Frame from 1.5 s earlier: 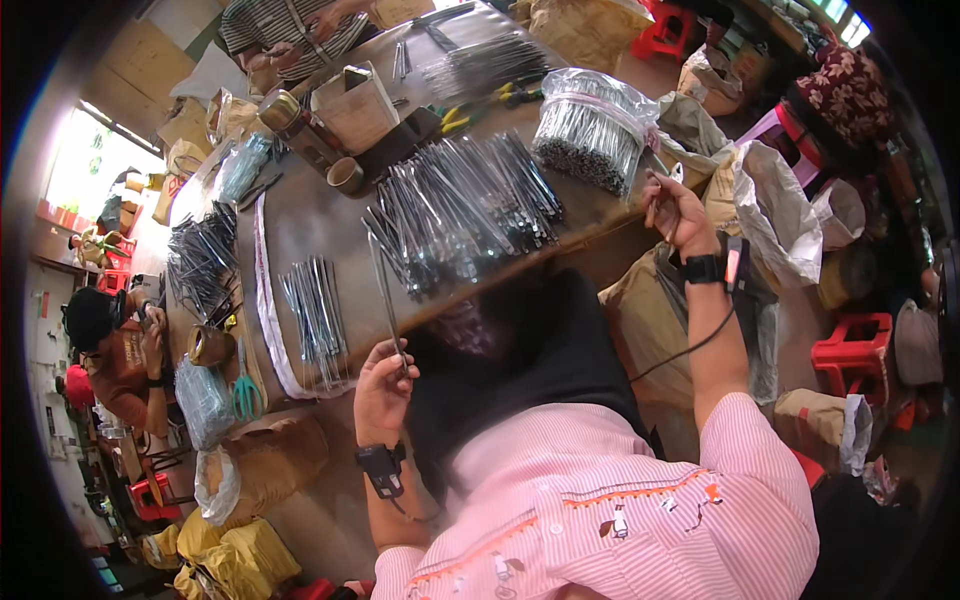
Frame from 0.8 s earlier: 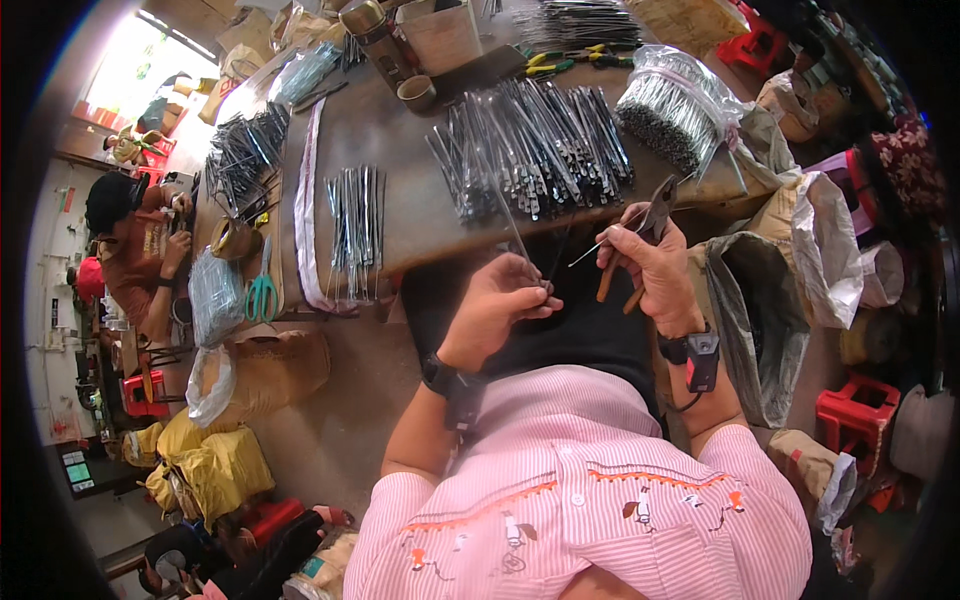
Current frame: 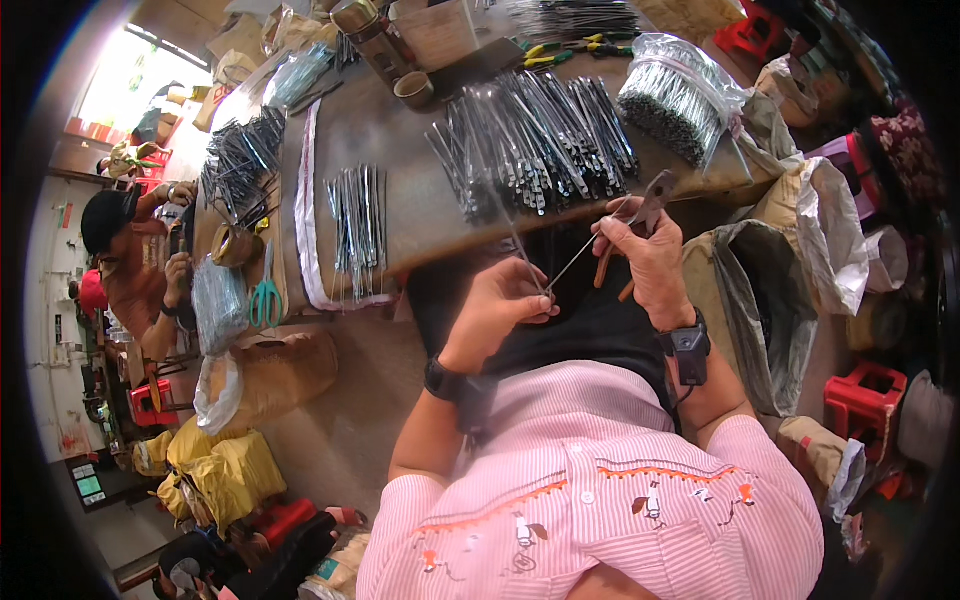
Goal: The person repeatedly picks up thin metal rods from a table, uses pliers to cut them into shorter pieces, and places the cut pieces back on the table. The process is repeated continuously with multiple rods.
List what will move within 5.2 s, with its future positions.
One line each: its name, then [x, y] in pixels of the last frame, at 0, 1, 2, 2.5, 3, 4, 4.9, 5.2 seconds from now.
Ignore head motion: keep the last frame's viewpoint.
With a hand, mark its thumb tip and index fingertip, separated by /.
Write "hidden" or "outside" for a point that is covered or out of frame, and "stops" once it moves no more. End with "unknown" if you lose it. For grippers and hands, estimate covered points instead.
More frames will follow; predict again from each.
brown-handled pliers: [639, 228] [629, 262] [606, 276] [603, 268] [606, 260] [613, 261] [667, 236] [717, 211]
flat hinged metal rod: [513, 234] [554, 261] [623, 299] [575, 252] [378, 247] [371, 212] hidden hidden
thin silver wire rod: [588, 244] [591, 238] [591, 245] [587, 241] [376, 242] [369, 206] hidden hidden
left hand: [549, 296]/[546, 281] [566, 280]/[560, 276] [566, 280]/[573, 267] [562, 281]/[549, 258] [404, 240]/[396, 232] [396, 211]/[384, 211] [422, 214]/[434, 211] [424, 208]/[427, 211]
right hand: [606, 223]/[607, 209] [622, 230]/[603, 243] [630, 300]/[620, 287] [622, 297]/[615, 287] [617, 297]/[596, 274] [621, 289]/[597, 274] [669, 249]/[652, 246] [725, 211]/[709, 200]

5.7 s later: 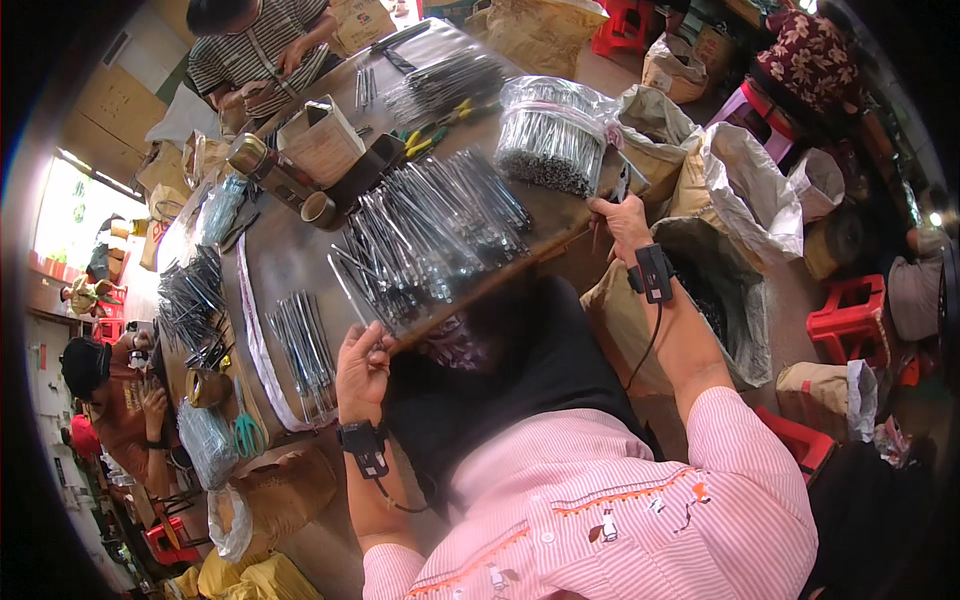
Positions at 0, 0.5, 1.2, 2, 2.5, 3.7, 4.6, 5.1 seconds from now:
brown-handled pliers: [617, 202] [638, 196] [634, 203] [584, 247] [539, 295] [518, 317] [544, 330] [529, 328]
flat hinged metal rod: [351, 297] [334, 321] [340, 341] [415, 335] [435, 324] [472, 322] [547, 346] [549, 339]
thin silver wire rod: hidden hidden [616, 176] [568, 223] [499, 317] [498, 307] [504, 302] [509, 296]
left hand: [371, 323]/[368, 329] [365, 364]/[355, 360] [371, 385]/[361, 381] [423, 369]/[420, 350] [477, 366]/[465, 351] [478, 360]/[487, 357] [483, 344]/[487, 328] [488, 346]/[492, 334]
right hand: [589, 200]/[596, 199] [613, 187]/[619, 191] [625, 180]/[618, 184] [567, 225]/[565, 224] [506, 305]/[508, 295] [494, 318]/[492, 306] [563, 368]/[527, 345] [556, 345]/[543, 335]

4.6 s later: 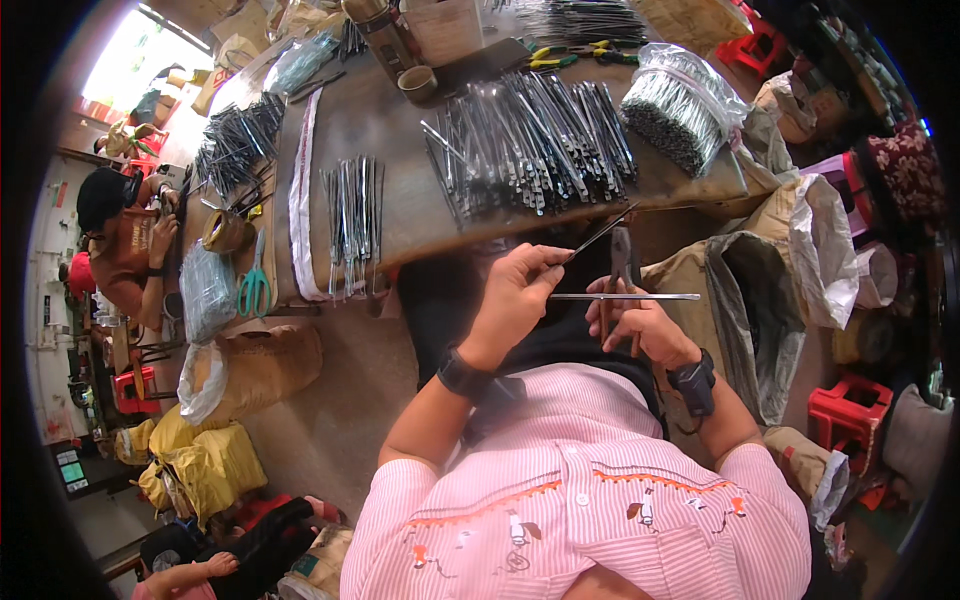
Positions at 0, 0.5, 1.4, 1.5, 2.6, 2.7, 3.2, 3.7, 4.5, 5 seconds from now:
brown-handled pliers: [617, 282] [603, 273] [591, 261] [601, 262] [610, 271] [611, 268] [601, 274] [616, 272] [718, 194] [730, 200]
flat hinged metal rod: [622, 297] [627, 291] [417, 234] [359, 220] hidden hidden hidden hidden hidden hidden
thin silver wire rod: [597, 237] [599, 234] [423, 226] [359, 214] hidden hidden hidden hidden hidden hidden
flat hinged metal rod: hidden hidden hidden hidden hidden hidden hidden hidden [440, 196] [400, 227]
left hand: [560, 269]/[569, 256] [563, 274]/[571, 263] [431, 232]/[426, 221] [374, 223]/[365, 219] [353, 212]/[314, 206] [374, 209]/[324, 198] [359, 221]/[322, 204] [462, 226]/[438, 210] [436, 225]/[439, 225] [410, 266]/[410, 255]
right hand: [622, 326]/[593, 290] [623, 300]/[613, 286] [599, 302]/[581, 281] [611, 299]/[588, 277] [616, 300]/[594, 285] [615, 298]/[594, 283] [607, 304]/[588, 291] [620, 300]/[604, 290] [704, 171]/[706, 175] [733, 174]/[725, 171]

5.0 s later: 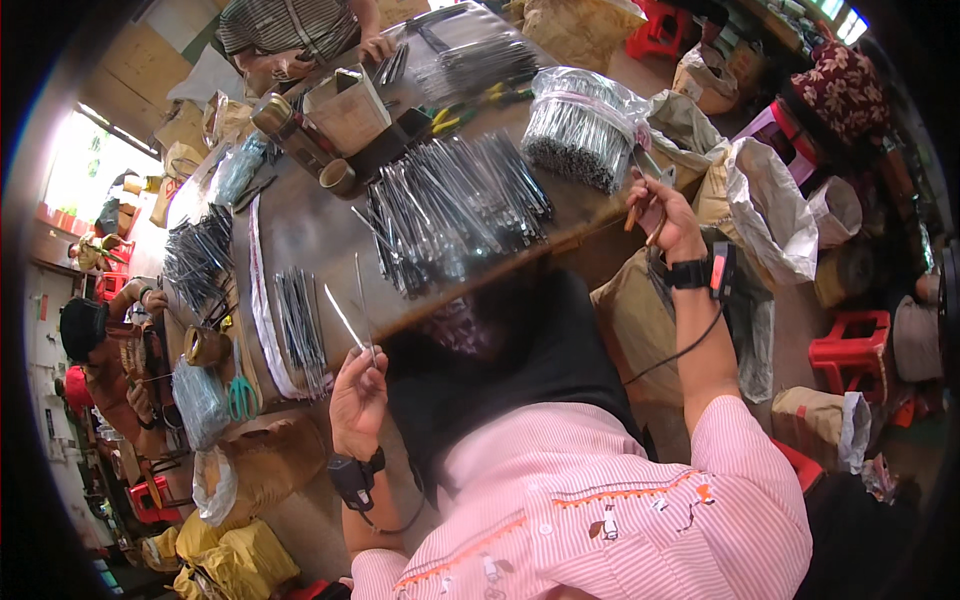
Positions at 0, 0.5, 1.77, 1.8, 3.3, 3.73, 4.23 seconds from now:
brown-handled pliers: [653, 202] [650, 207] [559, 285] [562, 284] [567, 315] [559, 318] [539, 329]
flat hinged metal rod: [346, 321] [366, 316] [423, 298] [423, 297] [512, 335] [560, 355] [559, 350]
thin silver wire rod: [639, 172] [634, 185] [507, 311] [507, 310] [514, 304] [518, 300] [525, 293]
left hand: [364, 353]/[362, 343] [406, 361]/[397, 354] [484, 354]/[478, 339] [483, 357]/[477, 341] [502, 348]/[495, 342] [493, 343]/[496, 329] [493, 344]/[497, 328]
right hand: [648, 175]/[640, 175] [631, 207]/[631, 206] [528, 285]/[531, 269] [534, 275]/[537, 258] [570, 289]/[554, 294] [561, 359]/[532, 328] [557, 353]/[530, 325]

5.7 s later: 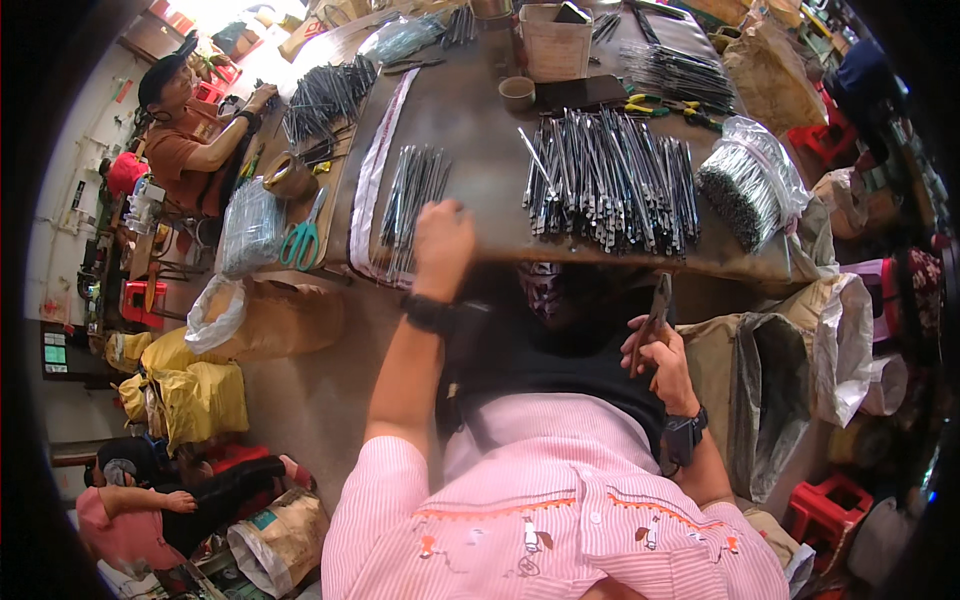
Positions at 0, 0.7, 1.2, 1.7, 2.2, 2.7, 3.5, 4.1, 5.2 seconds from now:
brown-handled pliers: [654, 318] [667, 320] [700, 318] [731, 312] [770, 284] [773, 270] [763, 288] [697, 305] [669, 319]
flat hinged metal rod: hidden hidden [517, 191] [515, 199] [506, 213] [520, 220] [527, 238] [598, 264] [612, 290]
thin silver wire rod: hidden hidden hidden hidden hidden [766, 246] [769, 256] [659, 303] [634, 324]
left hand: [469, 213]/[457, 207] [513, 208]/[501, 206] [512, 203]/[513, 208] [500, 213]/[508, 211] [496, 263]/[506, 245] [505, 273]/[515, 256] [517, 297]/[526, 277] [603, 326]/[603, 313] [609, 359]/[614, 344]
right hand: [647, 348]/[633, 324] [661, 347]/[645, 324] [691, 344]/[677, 320] [732, 313]/[717, 307] [757, 266]/[756, 267] [759, 255]/[763, 256] [762, 266]/[758, 263] [672, 297]/[675, 288] [649, 311]/[649, 299]

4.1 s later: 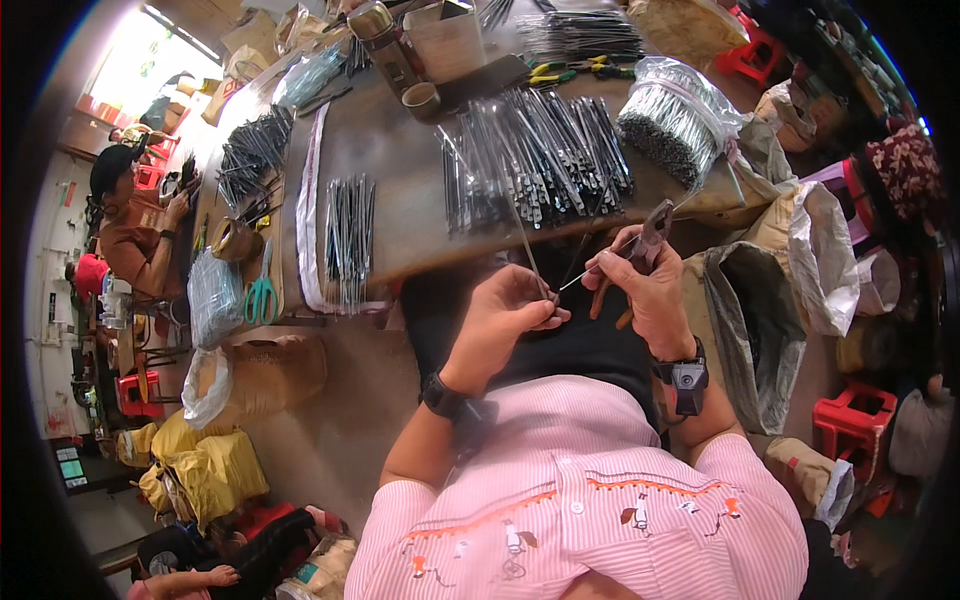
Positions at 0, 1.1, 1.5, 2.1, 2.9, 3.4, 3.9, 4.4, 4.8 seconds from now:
brown-handled pliers: [638, 255] [619, 277] [611, 275] [627, 289] [605, 293] [598, 293] [594, 294] [590, 287] [597, 284]
flat hinged metal rod: [526, 243] [551, 264] [566, 254] [589, 276] [619, 323] [620, 321] [618, 315] [575, 252] [362, 245]
thin silver wire rod: [597, 264] [583, 292] [579, 289] [583, 266] [597, 254] [595, 255] [590, 256] [581, 247] [362, 237]
left hand: [548, 302]/[545, 289] [565, 333]/[568, 317] [559, 299]/[566, 303] [555, 301]/[559, 293] [555, 295]/[566, 277] [555, 294]/[566, 275] [553, 295]/[562, 278] [535, 298]/[533, 279] [382, 246]/[373, 243]
right hand: [608, 255]/[611, 245] [595, 274]/[593, 263] [585, 273]/[586, 269] [635, 264]/[614, 269] [615, 334]/[595, 280] [616, 324]/[599, 289] [606, 322]/[604, 314] [598, 317]/[590, 305] [599, 317]/[581, 296]

